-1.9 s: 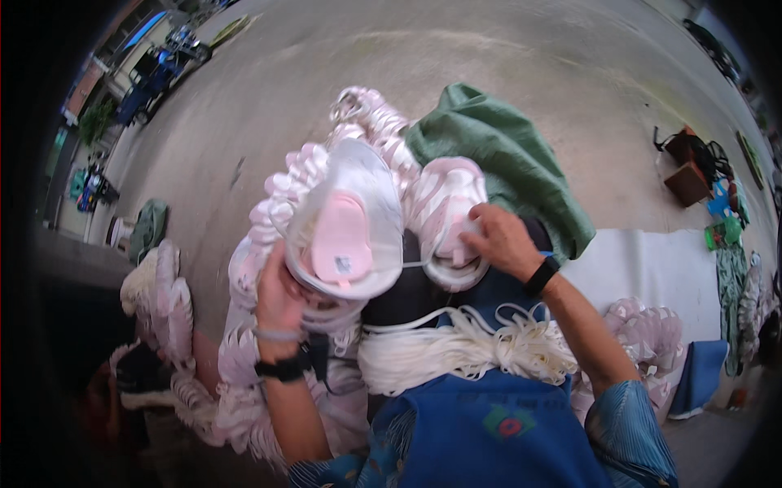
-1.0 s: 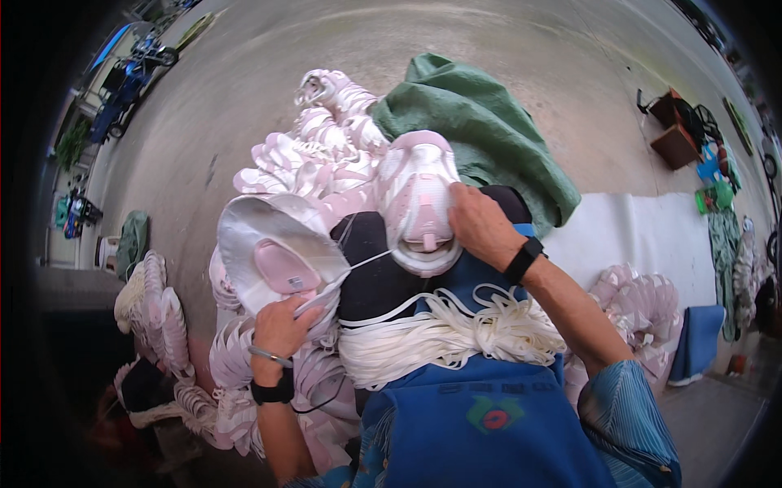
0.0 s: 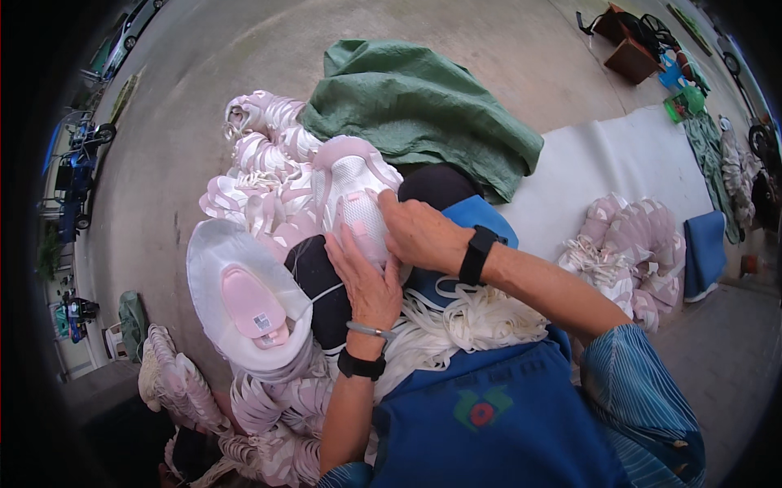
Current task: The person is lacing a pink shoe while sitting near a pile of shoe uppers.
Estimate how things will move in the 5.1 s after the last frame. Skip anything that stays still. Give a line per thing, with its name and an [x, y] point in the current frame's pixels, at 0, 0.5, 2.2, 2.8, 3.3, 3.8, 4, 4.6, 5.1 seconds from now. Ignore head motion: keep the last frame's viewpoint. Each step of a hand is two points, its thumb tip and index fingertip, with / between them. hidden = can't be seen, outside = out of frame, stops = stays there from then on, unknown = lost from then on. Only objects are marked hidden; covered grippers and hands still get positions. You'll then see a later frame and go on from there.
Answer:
white shoelace: hidden [530, 274] [667, 158] [378, 312] [401, 295] [402, 263] [365, 221] [356, 205] [389, 213]
left hand: [394, 257]/[342, 228] [454, 305]/[455, 295] [463, 339]/[462, 292] [221, 306]/[243, 292] [160, 358]/[171, 341] [334, 240]/[329, 229] [359, 243]/[336, 229] [288, 261]/[308, 260] [352, 251]/[338, 251]
right hand: [392, 233]/[395, 209] [539, 272]/[533, 264] unknown

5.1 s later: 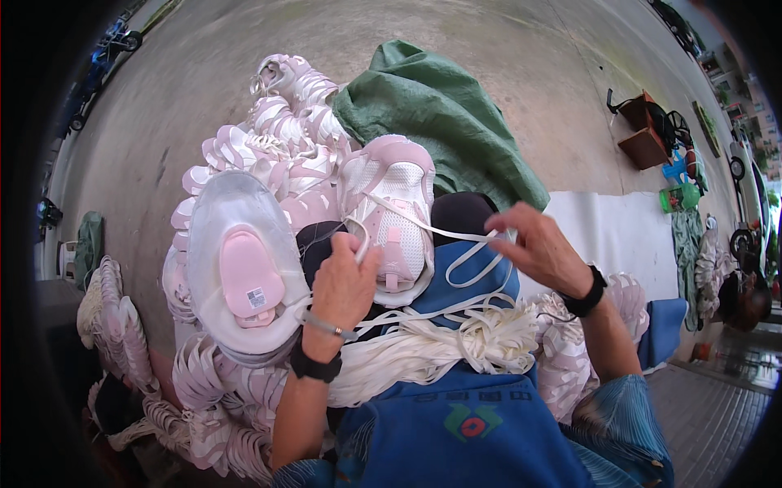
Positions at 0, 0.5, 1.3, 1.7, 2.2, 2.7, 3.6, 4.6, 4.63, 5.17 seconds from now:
pink and white shoe upper: [391, 220] [371, 208] [375, 219] [378, 224] [384, 209] [387, 209] [389, 211] stops
white shoelace: [422, 224] [362, 201] [361, 256] [361, 259] [432, 226] [380, 197] [384, 192] stops
left hand: [370, 251]/[353, 246] [370, 247]/[352, 247] [338, 262]/[345, 270] [334, 275]/[347, 282] [328, 230]/[339, 223] [371, 205]/[367, 199] [378, 194]/[379, 187] stops
right hand: [494, 248]/[492, 235] [387, 210]/[398, 192] [374, 201]/[379, 196] [357, 196]/[363, 193] [433, 197]/[430, 205] [402, 195]/[404, 194] [400, 192]/[401, 190] stops

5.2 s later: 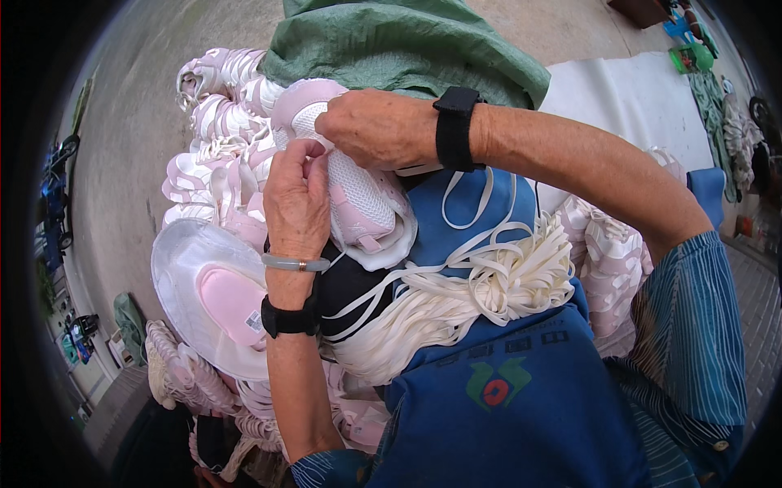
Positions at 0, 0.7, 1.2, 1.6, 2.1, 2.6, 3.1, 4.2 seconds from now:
pink and white shoe upper: [347, 177] [346, 179] [345, 177] [339, 182] [332, 178] [336, 176] [325, 190] [223, 229]
white shoelace: [330, 151] [328, 152] [322, 158] [319, 158] [318, 159] [325, 154] [287, 183] [298, 190]
left hand: [320, 157]/[317, 150] [319, 159]/[316, 149] [313, 169]/[307, 160] [311, 171]/[307, 165] [315, 172]/[310, 170] [315, 164]/[310, 157] [272, 185]/[283, 190] [294, 279]/[308, 271]
right hand: [346, 144]/[344, 134] [345, 148]/[339, 142] [335, 154]/[339, 144] [331, 152]/[330, 140] [338, 150]/[336, 140] [339, 144]/[339, 134] [308, 182]/[301, 175] [309, 248]/[304, 251]

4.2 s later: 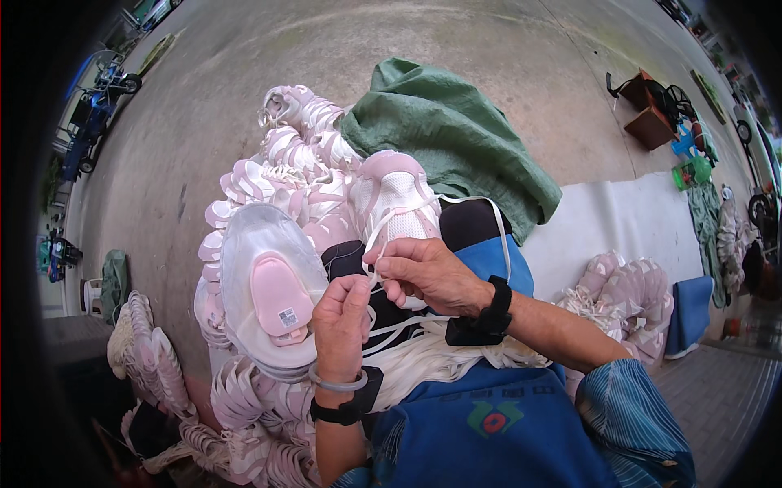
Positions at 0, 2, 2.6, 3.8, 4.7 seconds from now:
white shoelace: [385, 222] [344, 262] [342, 270] [399, 213] [393, 214]
left hand: [358, 283]/[366, 283] [234, 351]/[240, 342] [376, 287]/[380, 271] [360, 222]/[355, 213] [353, 214]/[352, 209]
right hand: [381, 262]/[369, 267] [376, 266]/[364, 239] [388, 266]/[372, 252] [437, 215]/[431, 211] [428, 208]/[432, 208]

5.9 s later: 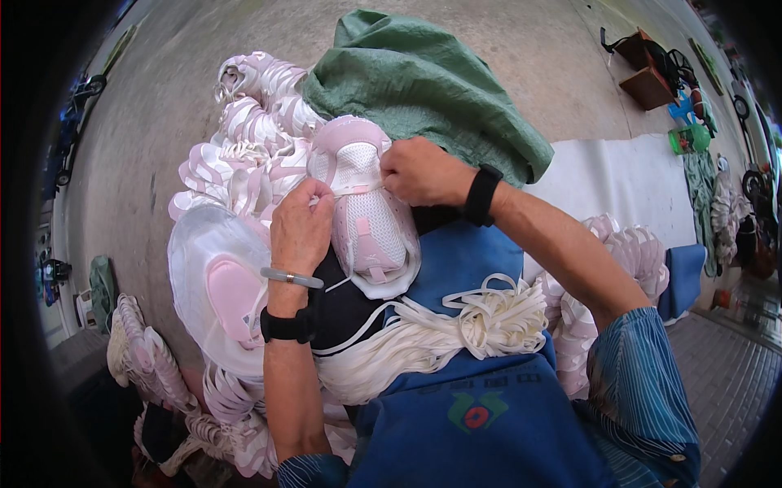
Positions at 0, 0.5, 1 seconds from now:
left hand: [326, 198]/[323, 201] [327, 197]/[325, 197] [343, 196]/[336, 187]

